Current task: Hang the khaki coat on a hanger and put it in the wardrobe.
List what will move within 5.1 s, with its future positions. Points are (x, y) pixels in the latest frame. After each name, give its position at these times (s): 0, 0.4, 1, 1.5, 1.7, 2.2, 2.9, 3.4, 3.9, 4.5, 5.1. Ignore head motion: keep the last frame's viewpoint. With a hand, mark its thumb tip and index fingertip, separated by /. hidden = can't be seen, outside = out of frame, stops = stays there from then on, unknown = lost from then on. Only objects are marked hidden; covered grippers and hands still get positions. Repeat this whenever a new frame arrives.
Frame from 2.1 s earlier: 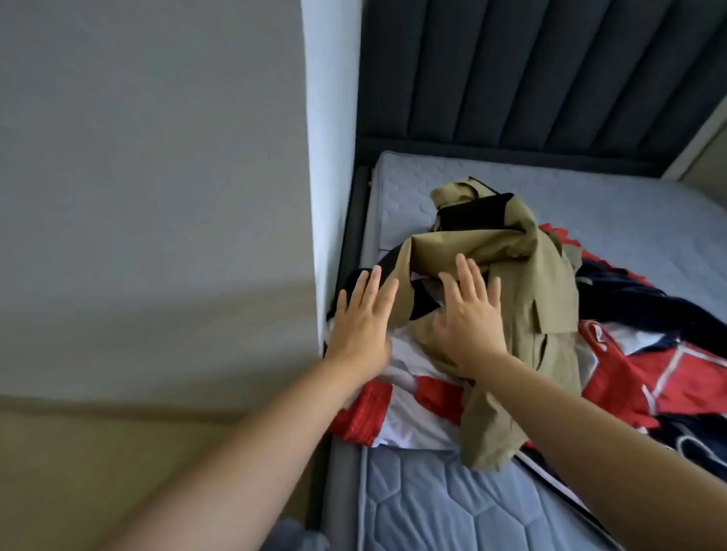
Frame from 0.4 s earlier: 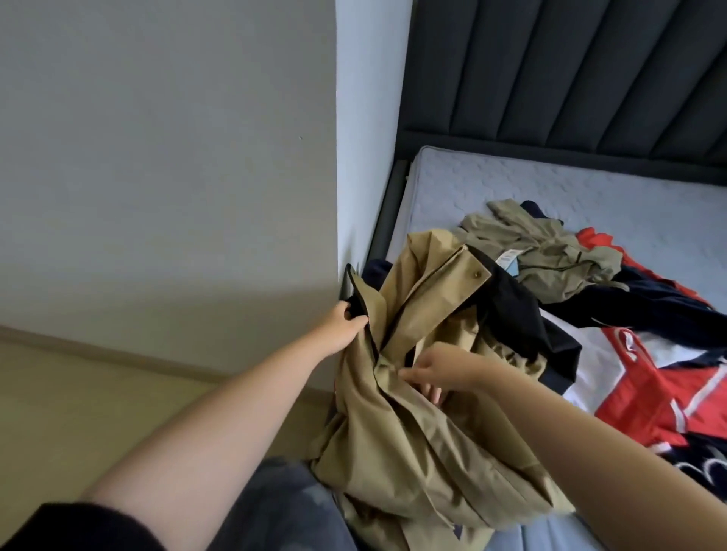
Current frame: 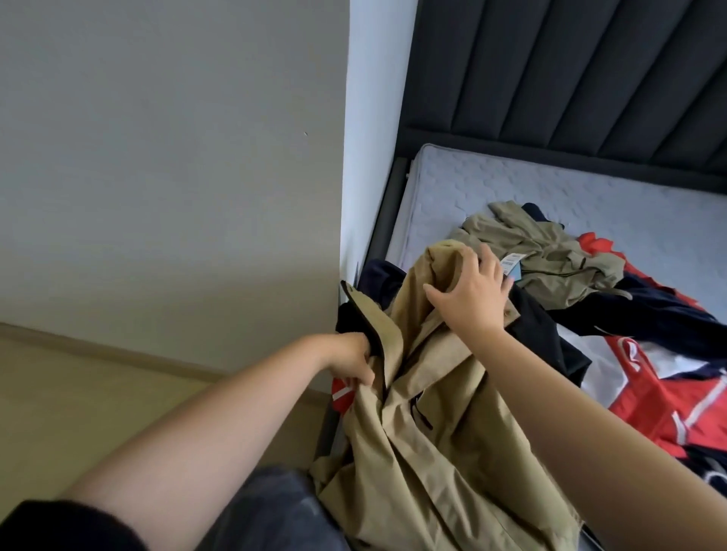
khaki and black coat: (449, 409) (436, 430) (440, 431) (439, 433) (444, 437) (424, 448) outside hidden outside outside outside
left hand: (370, 382)/(362, 378) (379, 304)/(384, 301) (358, 378)/(359, 372) (364, 327)/(360, 297) (398, 317)/(411, 284) (340, 293)/(353, 300) outside unknown
right hand: (429, 285)/(461, 250) (436, 384)/(439, 388) (418, 327)/(434, 281) (456, 337)/(450, 336) (437, 304)/(432, 317) (395, 272)/(381, 278) outside unknown

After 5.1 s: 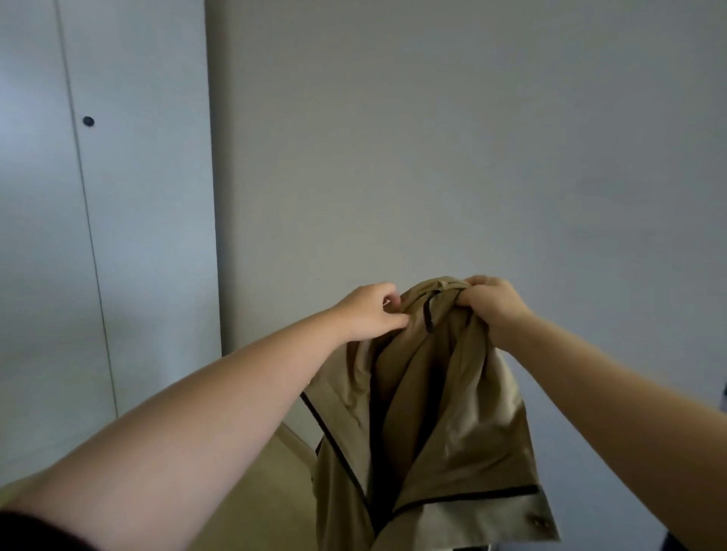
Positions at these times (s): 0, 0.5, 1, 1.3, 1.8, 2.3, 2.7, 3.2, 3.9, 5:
khaki and black coat: (426, 443) (436, 446) (425, 463) (412, 466) (410, 469) (422, 485) (430, 490) (412, 493) (395, 480) (381, 452)
left hand: (410, 320)/(398, 313) (409, 310)/(427, 300) (390, 318)/(378, 326) (393, 296)/(386, 302) (360, 367)/(373, 362) (372, 331)/(380, 313) (412, 347)/(423, 345) (422, 324)/(424, 331) (355, 320)/(368, 316) (353, 325)/(341, 302)
right hand: (456, 303)/(450, 297) (442, 305)/(440, 297) (458, 320)/(443, 290) (444, 329)/(446, 323) (440, 305)/(437, 307) (433, 321)/(419, 330) (447, 301)/(430, 319) (470, 332)/(478, 338) (472, 321)/(462, 309) (454, 336)/(452, 319)

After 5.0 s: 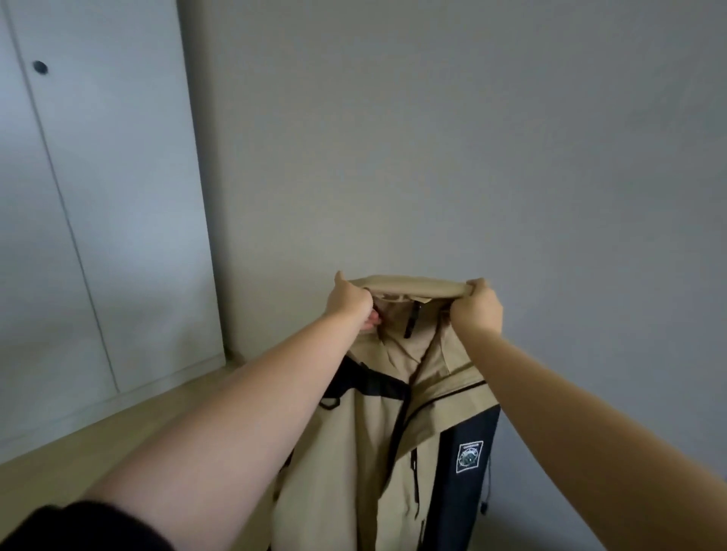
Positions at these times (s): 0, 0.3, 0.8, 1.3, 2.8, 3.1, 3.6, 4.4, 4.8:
khaki and black coat: (386, 437) (407, 402) (471, 449) outside outside outside outside outside outside
left hand: (351, 296)/(337, 270) (348, 289)/(351, 282) (410, 317)/(408, 301) outside outside outside outside outside outside
right hand: (468, 307)/(466, 287) (468, 301)/(466, 285) (553, 323)/(548, 304) unknown

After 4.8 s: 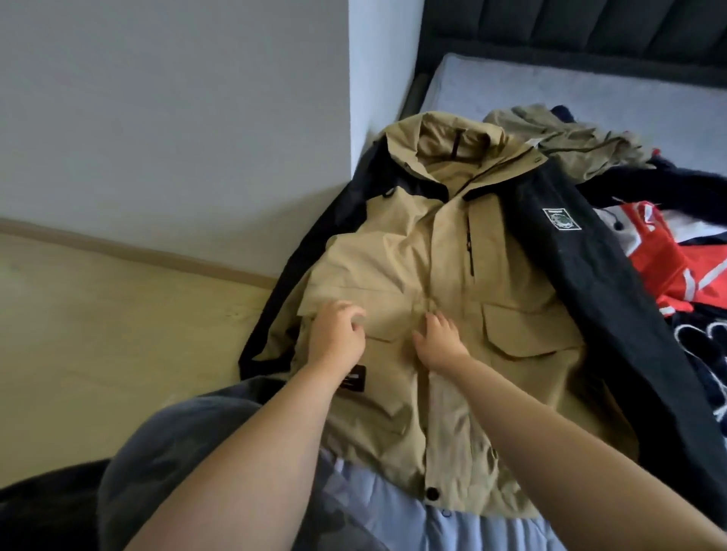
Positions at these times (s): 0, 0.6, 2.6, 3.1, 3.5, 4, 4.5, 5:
white wire hanger: hidden hidden outside outside (660, 253) (462, 264) (446, 299) (433, 305)
white wire hanger: outside outside outside outside (681, 304) (556, 273) (539, 277) (532, 274)
left hand: (353, 320)/(363, 310) (322, 366)/(317, 357) (523, 390)/(518, 352) (508, 387)/(503, 351) (461, 360)/(451, 339) (406, 296)/(412, 290) (446, 325)/(457, 329) (418, 314)/(432, 323)
right hand: (415, 328)/(427, 309) (403, 329)/(425, 310) (668, 395)/(673, 407) (688, 398)/(692, 403) (601, 306)/(599, 312) (466, 297)/(458, 296) (545, 319)/(537, 326) (546, 345)/(542, 330)

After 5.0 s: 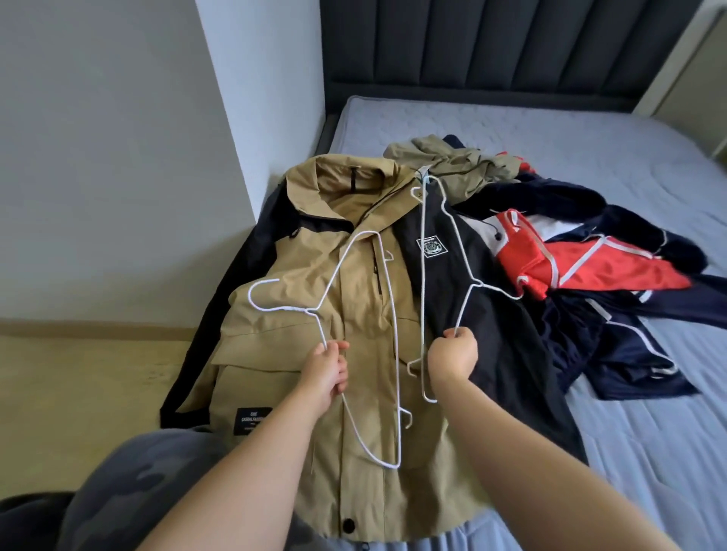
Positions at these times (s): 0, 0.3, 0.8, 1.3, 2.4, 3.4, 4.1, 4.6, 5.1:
khaki and black coat: (363, 341) (363, 341) (363, 341) (363, 341) (363, 341) (349, 320) (344, 306) (327, 312) (294, 328)
white wire hanger: (358, 329) (358, 338) (371, 349) (391, 324) (359, 231) (383, 300) (393, 238) (378, 195) (370, 209)
white wire hanger: (446, 284) (511, 289) (547, 356) (540, 232) (590, 270) stops
left hand: (332, 341)/(345, 348) (331, 350)/(345, 356) (350, 362)/(361, 368) (369, 337)/(381, 345) (352, 295)/(352, 298) (307, 225)/(306, 230) (264, 192)/(261, 191) (219, 166)/(224, 163) (232, 152)/(238, 155)
right hand: (449, 350)/(444, 336) (474, 353)/(481, 342) (489, 400)/(499, 395) (540, 282)/(556, 277) (371, 187)/(369, 192) (411, 274)/(404, 276) (436, 195)/(432, 207) (430, 146)/(419, 160) (336, 141)/(331, 159)

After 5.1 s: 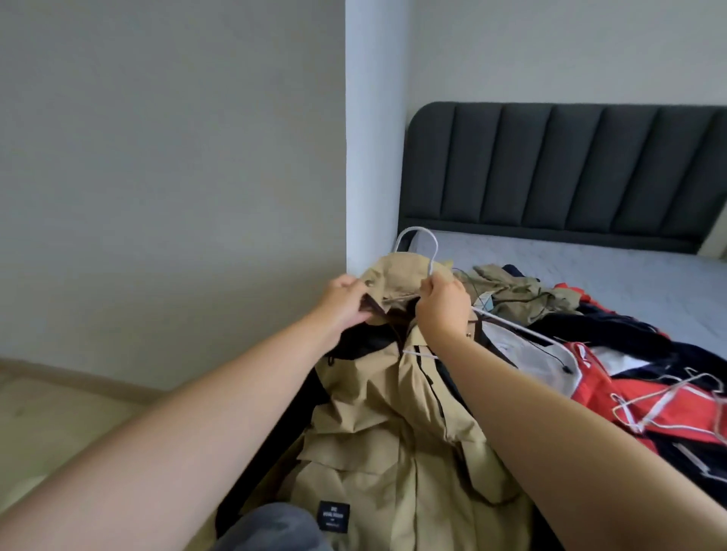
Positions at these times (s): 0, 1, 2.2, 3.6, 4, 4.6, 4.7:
khaki and black coat: (386, 420) (362, 433) (369, 452) (339, 400) (230, 254) (16, 133) outside
white wire hanger: (454, 329) (376, 308) (319, 331) (298, 258) (185, 62) outside outside
left hand: (365, 285)/(370, 287) (324, 312)/(329, 303) (250, 340)/(253, 341) (248, 267)/(257, 273) (101, 46)/(122, 64) outside outside
right hand: (432, 280)/(427, 292) (345, 265)/(346, 280) (450, 297)/(449, 307) (339, 234)/(355, 214) (250, 32)/(291, 41) outside outside

